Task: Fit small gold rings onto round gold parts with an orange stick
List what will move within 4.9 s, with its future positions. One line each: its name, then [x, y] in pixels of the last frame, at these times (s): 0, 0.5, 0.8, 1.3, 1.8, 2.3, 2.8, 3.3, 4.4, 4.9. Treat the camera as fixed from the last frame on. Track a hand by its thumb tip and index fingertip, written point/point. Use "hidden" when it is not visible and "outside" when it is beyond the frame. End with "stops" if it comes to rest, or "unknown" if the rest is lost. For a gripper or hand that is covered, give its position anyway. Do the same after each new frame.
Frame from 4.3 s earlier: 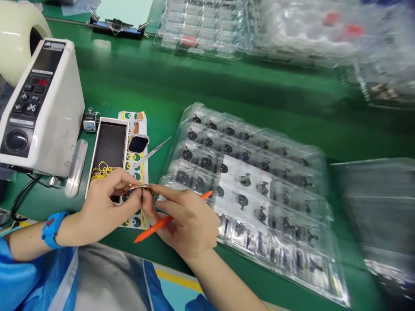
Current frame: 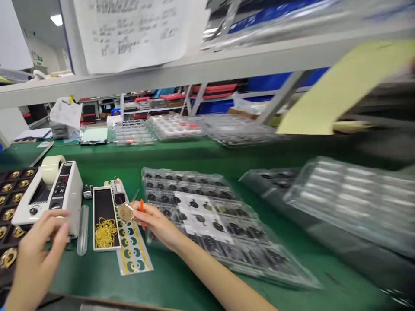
orange plastic stick: [142, 208] [141, 210] [142, 212] [142, 214] [145, 207] [145, 214] [145, 213] [143, 215] hidden [107, 158]
round gold watch case: [126, 212] [135, 229] [138, 234] [137, 231] [139, 221] [147, 228] [147, 226] [145, 226] hidden [121, 172]
left hand: [67, 224]/[69, 231] [127, 222]/[127, 239] [129, 223]/[129, 237] [128, 216]/[120, 236] [123, 217]/[118, 235] [127, 216]/[118, 236] [127, 216]/[121, 234] [125, 216]/[119, 230] [93, 243]/[97, 214] outside
right hand: [134, 210]/[137, 219] [135, 209]/[140, 225] [136, 211]/[142, 229] [136, 212]/[139, 229] [138, 207]/[146, 223] [138, 216]/[141, 230] stops

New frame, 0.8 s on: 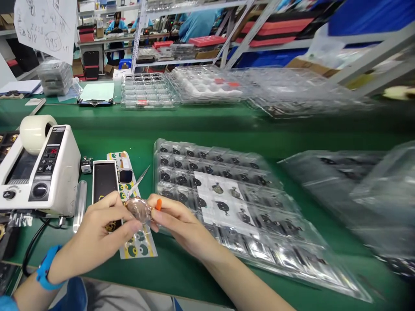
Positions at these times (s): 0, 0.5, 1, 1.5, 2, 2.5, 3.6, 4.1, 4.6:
orange plastic stick: [158, 206] [159, 210] [163, 199] [162, 208] [161, 207] [157, 208] hidden [108, 121] [150, 183]
round gold watch case: [139, 211] [138, 208] [142, 198] [150, 205] [150, 203] [148, 202] hidden [124, 141] [124, 141]
left hand: [137, 219]/[136, 236] [135, 208]/[122, 232] [129, 211]/[120, 234] [135, 210]/[121, 233] [134, 209]/[124, 230] [131, 205]/[121, 222] [85, 249]/[92, 207] outside outside
right hand: [151, 208]/[154, 224] [152, 211]/[150, 225] [156, 203]/[160, 217] [152, 211]/[152, 225] stops

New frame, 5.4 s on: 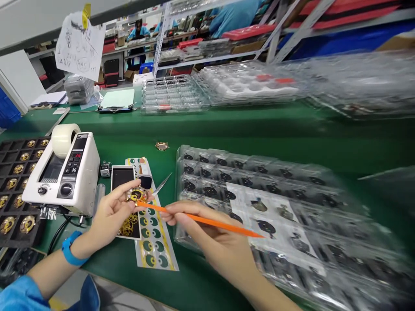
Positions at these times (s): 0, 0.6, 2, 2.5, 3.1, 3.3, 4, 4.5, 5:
orange plastic stick: [200, 219] [171, 259] [165, 237] [160, 223] [178, 231] [145, 230] [399, 218] [336, 188] [184, 205]
round gold watch case: [136, 196] [133, 198] [130, 209] [145, 212] [128, 191] [119, 184] [131, 195] [130, 198] [137, 204]
left hand: [137, 202]/[141, 182] [140, 199]/[139, 184] [147, 208]/[139, 201] [145, 227]/[154, 203] [134, 203]/[132, 184] [127, 194]/[120, 176] [126, 197]/[122, 182] [135, 203]/[134, 188] [149, 213]/[149, 201]
right hand: [175, 213]/[165, 217] [166, 247]/[148, 239] [163, 221]/[149, 215] [155, 210]/[151, 211] [156, 221]/[159, 234] [150, 222]/[141, 226] [381, 218]/[346, 211] [326, 189]/[319, 193] [155, 205]/[162, 218]

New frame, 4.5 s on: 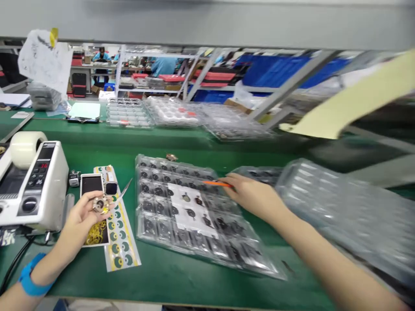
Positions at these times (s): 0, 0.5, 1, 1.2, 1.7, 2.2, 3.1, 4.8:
orange plastic stick: [219, 184] [142, 206] [144, 208] [143, 210] [139, 212] [130, 214] [133, 209] [135, 236]
round gold watch case: [101, 205] [108, 213] [116, 210] [119, 211] [119, 214] [114, 212] [115, 212] [108, 216]
left hand: [105, 209]/[103, 196] [117, 217]/[116, 207] [116, 218]/[120, 195] [118, 218]/[124, 199] [121, 221]/[125, 204] [125, 214]/[121, 206] [122, 211]/[117, 208] [115, 212]/[109, 202]
right hand: [216, 185]/[213, 188] [122, 209]/[127, 220] [126, 211]/[126, 218] [125, 212]/[125, 220] [125, 211]/[124, 218] [123, 212]/[120, 217] [119, 210]/[122, 210] [129, 221]/[120, 217]

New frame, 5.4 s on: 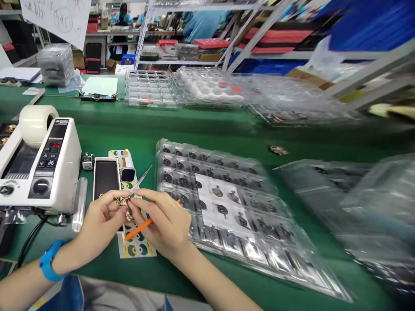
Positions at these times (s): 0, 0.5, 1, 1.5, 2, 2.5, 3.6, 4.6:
orange plastic stick: [149, 222] [150, 227] [146, 223] [146, 223] [145, 222] [166, 214] [161, 212] [161, 210]
round gold watch case: [126, 206] [124, 208] [124, 207] [125, 210] [125, 209] [118, 208] [123, 201] [126, 203]
left hand: [139, 209]/[135, 197] [133, 212]/[134, 201] [133, 211]/[133, 201] [133, 213]/[134, 201] [133, 212]/[133, 202] [131, 207]/[123, 205] [131, 203]/[129, 209] [12, 223]/[20, 238]
right hand: [136, 202]/[132, 202] [135, 207]/[130, 208] [135, 205]/[128, 205] [135, 206]/[130, 206] [133, 206]/[130, 207] [144, 204]/[139, 203] [134, 197]/[144, 224] [134, 209]/[136, 217]

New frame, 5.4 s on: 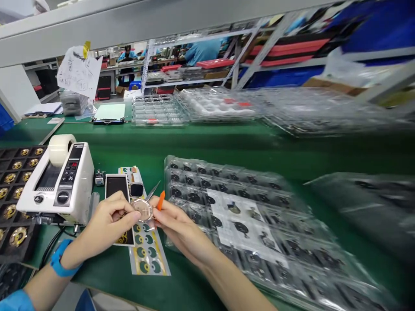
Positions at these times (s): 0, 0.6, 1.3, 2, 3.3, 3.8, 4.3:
orange plastic stick: [160, 203] [160, 206] [158, 206] [156, 211] [136, 153] [142, 170] [149, 189]
round gold watch case: [142, 210] [142, 213] [140, 213] [139, 220] hidden [136, 166] [136, 166]
left hand: [140, 211]/[134, 226] [138, 213]/[131, 228] [136, 213]/[128, 228] [140, 218]/[149, 212] unknown
right hand: [151, 207]/[150, 218] [151, 208]/[150, 220] [149, 211]/[150, 222] [148, 216]/[141, 224] [134, 159]/[139, 154] unknown

